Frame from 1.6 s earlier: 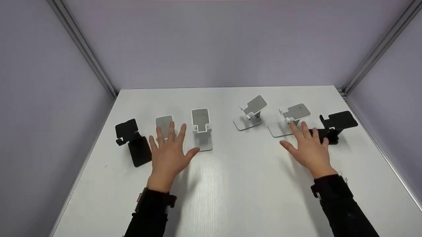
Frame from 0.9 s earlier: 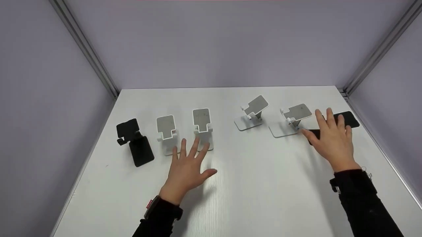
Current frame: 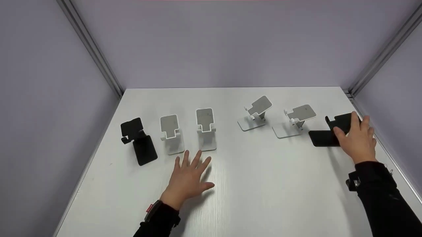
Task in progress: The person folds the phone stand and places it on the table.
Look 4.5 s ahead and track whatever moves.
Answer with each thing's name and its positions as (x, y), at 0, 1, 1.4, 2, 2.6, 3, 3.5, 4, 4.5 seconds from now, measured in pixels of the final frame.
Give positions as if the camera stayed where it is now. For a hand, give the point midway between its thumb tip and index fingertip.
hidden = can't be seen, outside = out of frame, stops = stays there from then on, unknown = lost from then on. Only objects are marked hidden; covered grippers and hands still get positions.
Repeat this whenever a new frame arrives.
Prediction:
black phone stand: (335, 130) (335, 130) (335, 130) (335, 130) (333, 130) (333, 133) (329, 129) (324, 126) (307, 117)
left hand: (210, 172) (204, 179) stops
right hand: (346, 118) (353, 121) (356, 123) (355, 126) (360, 126) (360, 126) unknown

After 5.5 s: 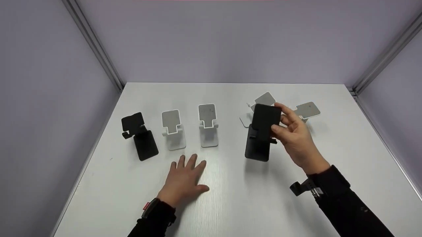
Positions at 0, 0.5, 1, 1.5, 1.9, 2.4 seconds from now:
black phone stand: hidden (251, 139) (244, 142) (241, 142) stops

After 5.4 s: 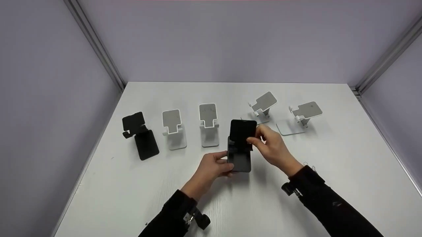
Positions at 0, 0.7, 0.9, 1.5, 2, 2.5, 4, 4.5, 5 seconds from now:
black phone stand: (241, 145) (242, 146) (242, 146) (240, 144) (239, 145) (239, 147) (234, 150) (233, 148) (232, 146)
left hand: (232, 160) (234, 161) (234, 161) (232, 158) (230, 159) (231, 160) (228, 157) (227, 155) (227, 153)
right hand: (251, 141) (252, 137) (252, 136) (251, 131) (250, 126) (252, 131) (244, 146) (243, 150) (241, 154)

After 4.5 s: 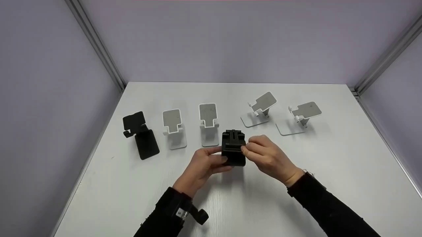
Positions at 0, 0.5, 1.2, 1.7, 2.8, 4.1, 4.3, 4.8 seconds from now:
black phone stand: (233, 147) (232, 146) (232, 145) (234, 146) (234, 148) (245, 155) (251, 156) (268, 166)
left hand: (227, 154) (227, 152) (225, 147) (226, 148) (227, 150) (233, 159) (227, 157) (205, 154)
right hand: (243, 149) (241, 153) (240, 156) (244, 147) (243, 155) (254, 161) (261, 162) (276, 171)

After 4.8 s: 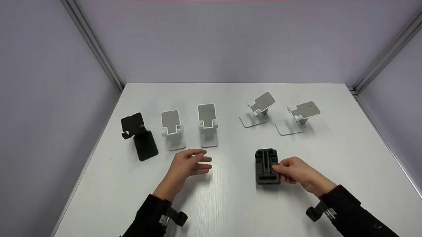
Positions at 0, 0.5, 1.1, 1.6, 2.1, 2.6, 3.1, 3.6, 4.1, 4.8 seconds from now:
black phone stand: (267, 167) (275, 172) (278, 173) (282, 172) (283, 173) (283, 174) (283, 180) stops
white phone stand with gray pad: (173, 130) (173, 130) (173, 130) (173, 130) (174, 129) (174, 130) (172, 132) (181, 123) (218, 133) (240, 144)
left hand: (204, 154) (174, 147) (161, 138) (164, 132) (168, 130) (168, 130) (168, 131) (178, 125) (213, 137) (237, 149)
right hand: (276, 171) (282, 175) (287, 177) (292, 179) (294, 180) (294, 179) (295, 174) (287, 153) (266, 144) (249, 145)

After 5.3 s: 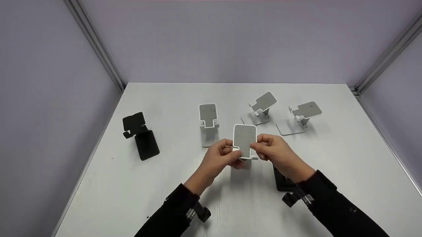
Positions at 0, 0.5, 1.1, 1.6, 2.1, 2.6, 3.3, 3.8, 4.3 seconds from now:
white phone stand with gray pad: (244, 145) (244, 146) (242, 147) (243, 150) stops
left hand: (240, 150) (226, 148) (233, 161) (235, 166) (235, 168) (236, 168) (237, 170) (237, 171) (236, 167)

